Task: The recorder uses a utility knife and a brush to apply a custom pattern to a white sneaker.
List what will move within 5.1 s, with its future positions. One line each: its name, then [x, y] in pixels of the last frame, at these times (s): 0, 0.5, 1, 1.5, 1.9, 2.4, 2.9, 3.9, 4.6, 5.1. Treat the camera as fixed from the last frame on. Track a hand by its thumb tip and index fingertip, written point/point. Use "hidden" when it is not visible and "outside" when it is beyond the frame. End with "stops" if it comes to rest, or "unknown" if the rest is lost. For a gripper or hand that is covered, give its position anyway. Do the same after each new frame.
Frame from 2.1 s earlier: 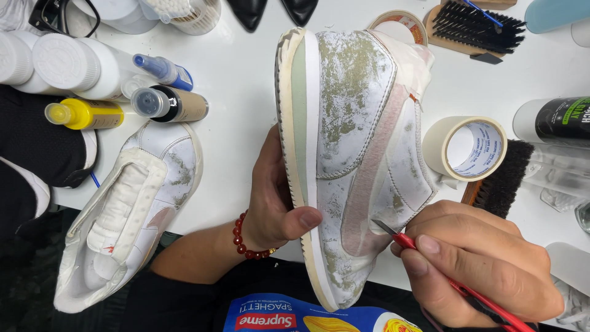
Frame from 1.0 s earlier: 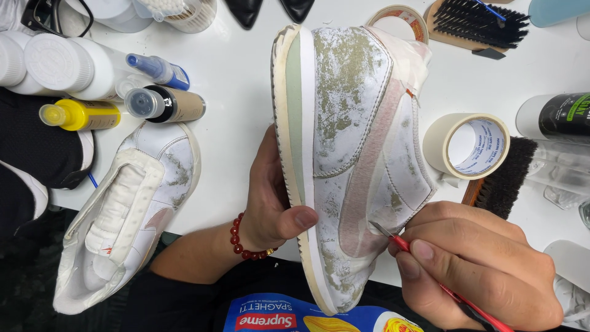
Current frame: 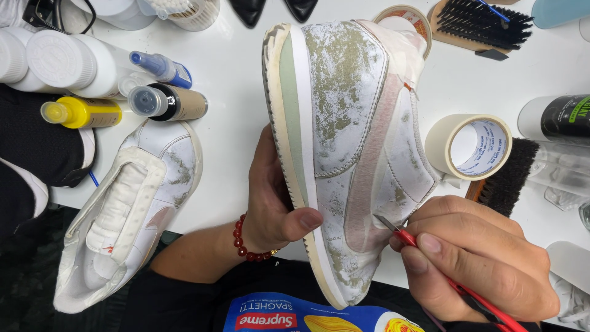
white sneaker with pink swoosh: [347, 160] [348, 160] [350, 160] [350, 162] [352, 163] [355, 165] [353, 167] [358, 169] [365, 172] [370, 174]
red utility knife: [452, 281] [453, 281] [450, 283] [449, 288] [453, 290] [454, 294] [462, 294] [458, 296] [458, 299] [460, 302]
left hand: [318, 217]/[302, 117] [319, 218]/[300, 118] [317, 212]/[307, 115] [314, 210]/[307, 116] [314, 210]/[311, 118] [313, 209]/[312, 115] [312, 210]/[310, 117] [313, 211]/[313, 116] [317, 210]/[326, 121] [320, 208]/[332, 119]
right hand: [404, 243]/[424, 237] [404, 244]/[423, 237] [398, 244]/[419, 240] [398, 254]/[418, 246] [398, 262]/[421, 253] [402, 266]/[421, 261] [407, 267]/[426, 257] [410, 271]/[426, 261] [412, 275]/[424, 263] [415, 279]/[427, 266]

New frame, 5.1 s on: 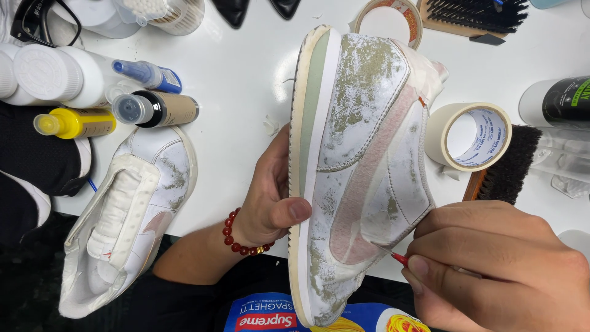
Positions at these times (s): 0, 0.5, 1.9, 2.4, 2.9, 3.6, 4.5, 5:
white sneaker with pink swoosh: [358, 169] [359, 170] [316, 138] [316, 136] [322, 137] [328, 148] [346, 162] [318, 162]
red utility knife: [447, 295] [444, 294] [448, 249] [445, 246] [414, 233] [453, 265] [516, 262] outside
masking tape scrap: hidden hidden [377, 183] [379, 183] [378, 194] [378, 210] [406, 235] [459, 173]
left hand: [305, 206]/[320, 115] [308, 209]/[321, 118] [313, 226]/[261, 124] [323, 225]/[256, 132] [325, 228]/[267, 128] [311, 212]/[283, 111] [301, 204]/[303, 105] [282, 204]/[294, 114]
right hand: [402, 274]/[413, 261] [399, 282]/[410, 264] [370, 191]/[421, 203] [370, 188]/[422, 200] [369, 188]/[402, 194] [371, 225]/[427, 232] [416, 231]/[481, 243] [473, 199]/[562, 198]

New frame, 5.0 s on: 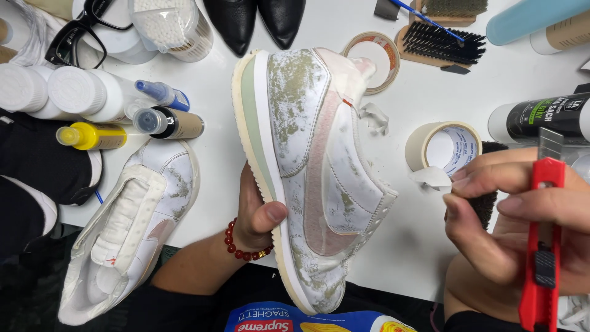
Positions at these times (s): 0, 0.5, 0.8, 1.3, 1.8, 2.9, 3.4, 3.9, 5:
white sneaker with pink swoosh: [312, 175] [283, 150] [273, 123] [278, 108] [277, 112] [265, 107] [248, 97] [228, 93] [239, 103]
red utility knife: [544, 235] [484, 199] [442, 198] [451, 205] [443, 205] [446, 267] [501, 252] [463, 148] [415, 163]
masking tape scrap: hidden hidden hidden hidden [374, 167] [360, 212] [393, 179] hidden [370, 128]
left hand: [280, 210]/[290, 136] [259, 175]/[275, 103] [265, 171]/[243, 86] [279, 165]/[244, 75] [291, 178]/[240, 107] [272, 173]/[252, 89] [262, 159]/[217, 78] [230, 146]/[211, 67] [234, 152]/[285, 93]
right hand: [446, 201]/[509, 190] [404, 175]/[456, 156] [400, 159]/[413, 158] [394, 156]/[422, 149] [378, 176]/[417, 157] [371, 247]/[427, 243] [418, 208]/[496, 204] [407, 132]/[436, 118] [382, 132]/[392, 122]

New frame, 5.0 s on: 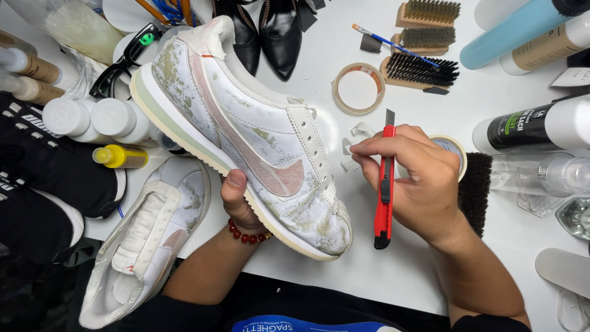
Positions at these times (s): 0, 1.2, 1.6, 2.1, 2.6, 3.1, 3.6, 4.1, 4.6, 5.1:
white sneaker with pink swoosh: [244, 138] [249, 135] [247, 135] [256, 133] [267, 178] [262, 167] [259, 170] [262, 137] [245, 132] [254, 133]
red utility knife: [385, 180] [406, 170] [408, 168] [366, 229] [379, 220] [382, 245] [377, 224] [394, 241] [432, 188] [430, 179]
left hand: [238, 175]/[283, 132] [246, 167]/[229, 114] [245, 168]/[230, 115] [287, 187]/[231, 142] [317, 212]/[321, 181] [318, 213]/[313, 174] [318, 210]/[321, 180] [318, 196]/[293, 159] [254, 169]/[240, 120] [259, 172]/[249, 124]
right hand: [357, 157]/[361, 147] [392, 147]/[385, 132] [378, 152]/[391, 139] [326, 205]/[343, 193] [340, 197]/[364, 188] [342, 220]/[372, 212] [333, 198]/[364, 194] [346, 215]/[383, 214] [382, 164]/[411, 165] [385, 152]/[404, 144]

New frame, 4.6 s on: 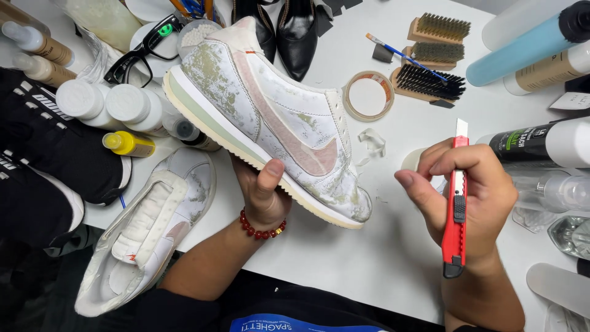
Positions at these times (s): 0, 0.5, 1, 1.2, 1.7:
white sneaker with pink swoosh: [269, 127] [277, 129] [275, 129] [284, 133] [342, 166]
red utility knife: [456, 199] [455, 190] [468, 180] [478, 186] [480, 240]
left hand: [277, 165]/[262, 114] [281, 169]/[271, 119] [280, 169]/[272, 116] [284, 171]/[281, 119] [328, 204]/[313, 125]
right hand: [406, 171]/[437, 174] [409, 159]/[432, 153] [412, 165]/[449, 152] [424, 158]/[455, 147] [439, 229]/[456, 181]

